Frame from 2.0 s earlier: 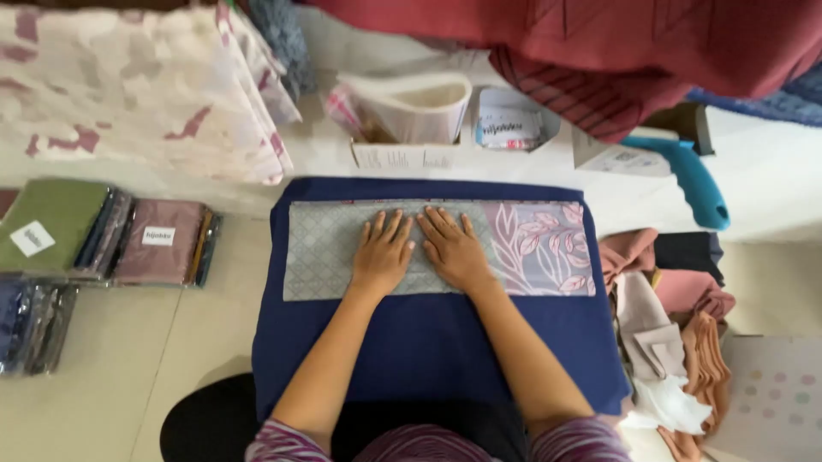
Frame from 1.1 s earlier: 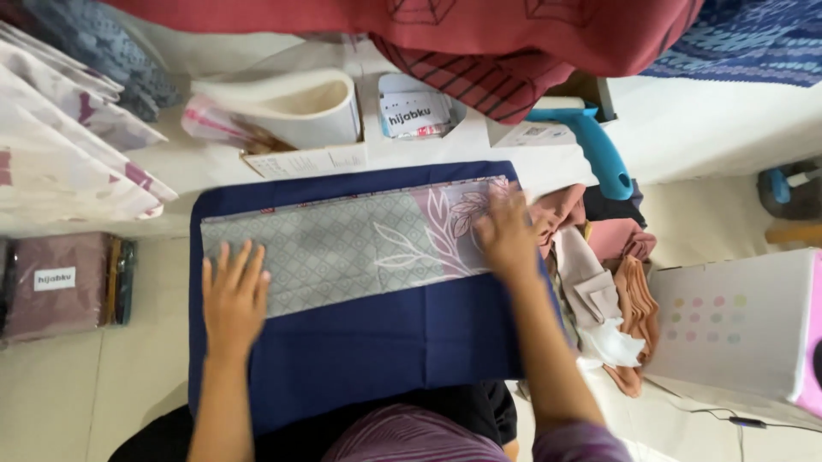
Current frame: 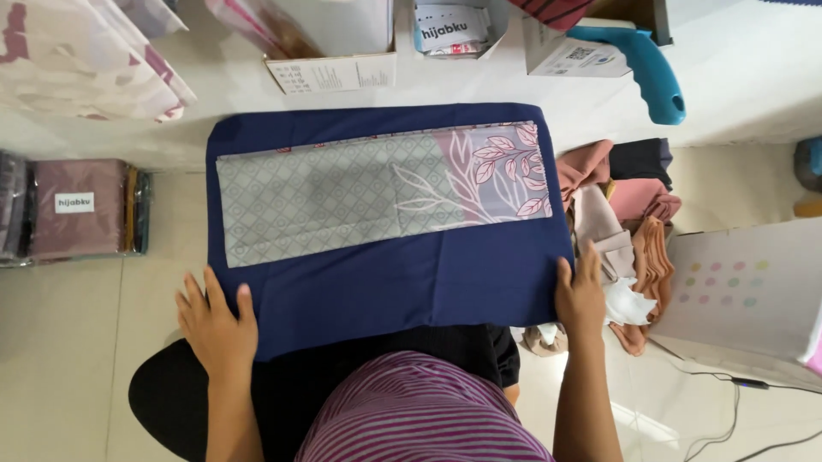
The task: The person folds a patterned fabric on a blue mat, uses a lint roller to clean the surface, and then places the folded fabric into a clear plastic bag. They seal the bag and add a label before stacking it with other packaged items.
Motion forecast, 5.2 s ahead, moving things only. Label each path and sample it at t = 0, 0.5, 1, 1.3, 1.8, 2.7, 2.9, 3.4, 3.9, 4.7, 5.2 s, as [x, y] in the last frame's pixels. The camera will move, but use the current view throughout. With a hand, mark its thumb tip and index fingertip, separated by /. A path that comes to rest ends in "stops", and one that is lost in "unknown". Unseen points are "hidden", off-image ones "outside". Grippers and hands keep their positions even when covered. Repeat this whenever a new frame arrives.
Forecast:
blue lint roller: [635, 51] [635, 51] [635, 51] [635, 51] [635, 51] [635, 51] [637, 25] [489, 205] [392, 194] [387, 203] [430, 190]
left hand: [246, 289]/[207, 269] [250, 305]/[206, 283] [324, 178]/[307, 150] [280, 186]/[244, 160] [248, 199]/[219, 205] [281, 198]/[261, 175] [297, 195]/[274, 166] [293, 198]/[270, 171] [280, 191]/[267, 162] stops
right hand: [563, 262]/[586, 241] [610, 272]/[620, 276] [409, 173]/[413, 137] [490, 152]/[502, 125] [510, 176]/[522, 154] [712, 126]/[686, 139] [624, 17]/outside [509, 215]/[507, 180] [402, 171]/[419, 183] [396, 179]/[416, 190] [442, 164]/[459, 179]

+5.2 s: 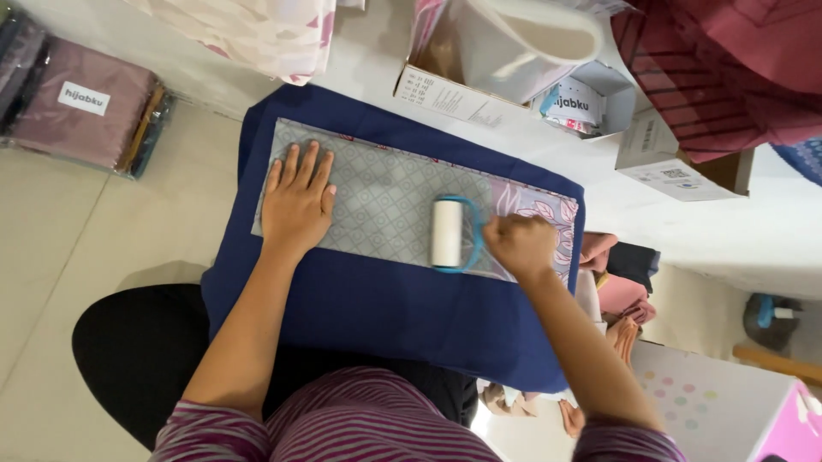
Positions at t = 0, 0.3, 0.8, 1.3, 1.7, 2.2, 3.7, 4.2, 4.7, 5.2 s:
blue lint roller: [467, 235] [408, 229] [584, 256] [419, 184] [551, 208] [605, 230] [351, 168] [429, 169] [401, 160] [531, 198]
left hand: [334, 185]/[331, 152] [333, 183]/[328, 151] [340, 184]/[335, 151] [353, 181]/[350, 149] [360, 185]/[358, 151] [365, 184]/[359, 152] [296, 171]/[292, 138] [301, 173]/[293, 137] [290, 172]/[289, 141] [289, 178]/[290, 146]
right hand: [496, 221]/[505, 239] [434, 214]/[443, 228] [615, 250]/[623, 274] [444, 163]/[457, 181] [588, 196]/[594, 218] [647, 225]/[648, 245] [373, 146]/[386, 160] [459, 156]/[470, 174] [426, 142]/[438, 158] [565, 187]/[571, 208]

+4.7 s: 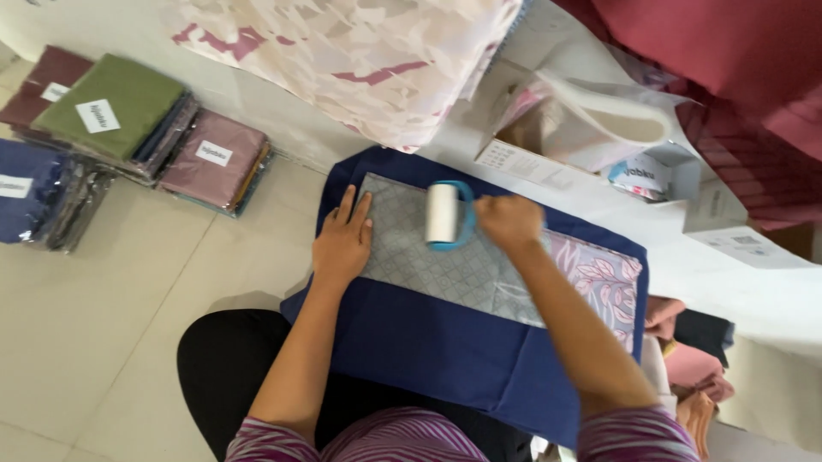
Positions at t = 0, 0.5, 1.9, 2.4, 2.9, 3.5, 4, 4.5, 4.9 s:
blue lint roller: [461, 216] [587, 262] [563, 279] [666, 303] [664, 318] outside outside stops
left hand: [366, 222]/[368, 194] [365, 226]/[368, 198] [475, 254]/[481, 230] [496, 261]/[497, 228] [491, 259]/[492, 227] [491, 254]/[491, 223] [495, 258]/[492, 226] [489, 259]/[489, 227] [360, 239]/[341, 224]
right hand: [487, 202]/[497, 217] [622, 253]/[628, 274] [581, 266]/[592, 286] [698, 296]/[701, 318] [698, 315]/[702, 333] outside outside/[801, 297] [608, 348]/[629, 365] [593, 313]/[609, 301]

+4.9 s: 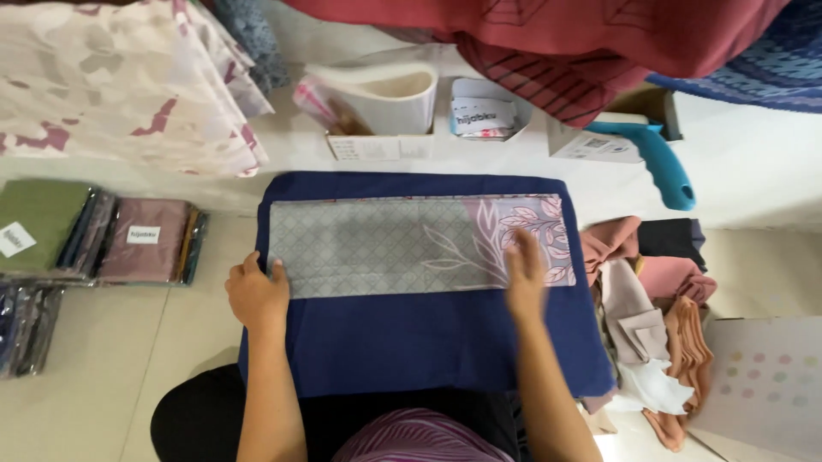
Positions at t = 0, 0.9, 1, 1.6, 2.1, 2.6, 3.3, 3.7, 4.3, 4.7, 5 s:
grey and pink floral patterned fabric: [421, 245] [438, 239] [450, 237] [488, 245] [485, 239] [487, 243] [496, 244] [513, 241] stops
left hand: [283, 264]/[260, 258] [320, 226]/[328, 199] [354, 221]/[358, 197] [581, 249]/[567, 246] [517, 236]/[515, 212] [485, 238]/[477, 207] [490, 242]/[482, 209] [499, 250]/[491, 210] [453, 227]/[449, 199] [462, 288]/[480, 252] [455, 274]/[478, 251]
right hand: [507, 249]/[520, 233] [428, 208]/[427, 183] [443, 205]/[437, 182] [583, 218]/[550, 209] [548, 227]/[537, 222] [551, 227]/[552, 210] [570, 225]/[568, 209] [547, 218]/[548, 207] [554, 219]/[567, 198] [499, 240]/[503, 211] [499, 240]/[502, 212]

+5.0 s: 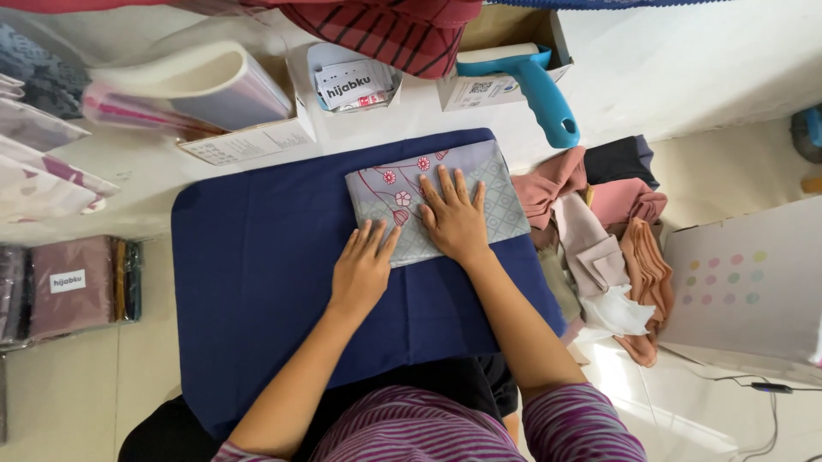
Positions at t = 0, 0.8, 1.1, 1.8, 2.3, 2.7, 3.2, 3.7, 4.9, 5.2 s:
grey and pink floral patterned fabric: [437, 204] [437, 204] [437, 204] [437, 204] [444, 209] [379, 265] [282, 221] [323, 277] [326, 262] [326, 262]
left hand: [384, 254]/[399, 225] [387, 245]/[368, 221] [407, 209]/[401, 180] [376, 247]/[358, 241] [388, 267]/[370, 255] [319, 280]/[315, 268] [200, 240]/[187, 220] [305, 365]/[319, 355] [342, 301]/[310, 271] [352, 301]/[317, 270]
right hand: [422, 208]/[420, 178] [435, 203]/[437, 174] [409, 207]/[399, 179] [449, 176]/[453, 146] [376, 201]/[357, 197] [431, 231]/[436, 215] [345, 180]/[353, 168] [406, 313]/[404, 317] [387, 276]/[390, 234] [487, 86]/[534, 44]

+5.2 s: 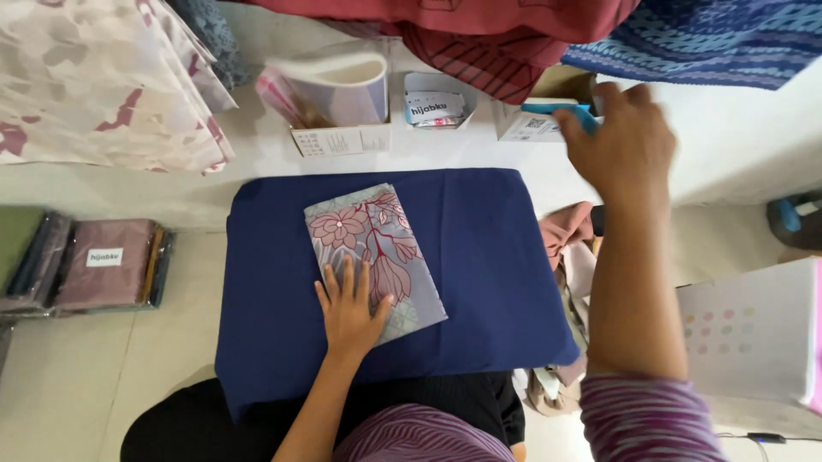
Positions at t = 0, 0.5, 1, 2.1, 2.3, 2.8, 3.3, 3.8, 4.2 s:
blue lint roller: [575, 115] [462, 244] [372, 225] [366, 259] [358, 274] [338, 233] [337, 206] [383, 254] [364, 194]
left hand: [393, 297]/[367, 262] [392, 351]/[397, 316] [394, 371]/[411, 331] [400, 370]/[411, 328] [403, 370]/[400, 336] [404, 369]/[397, 343] [396, 361]/[402, 326] [371, 305]/[337, 227] [371, 309]/[338, 230]
right hand: [556, 122]/[597, 97] [497, 307]/[483, 274] [381, 246]/[382, 222] [386, 272]/[382, 262] [375, 300]/[364, 271] [350, 257]/[343, 232] [355, 217]/[350, 200] [395, 280]/[391, 255] [373, 207]/[373, 192]

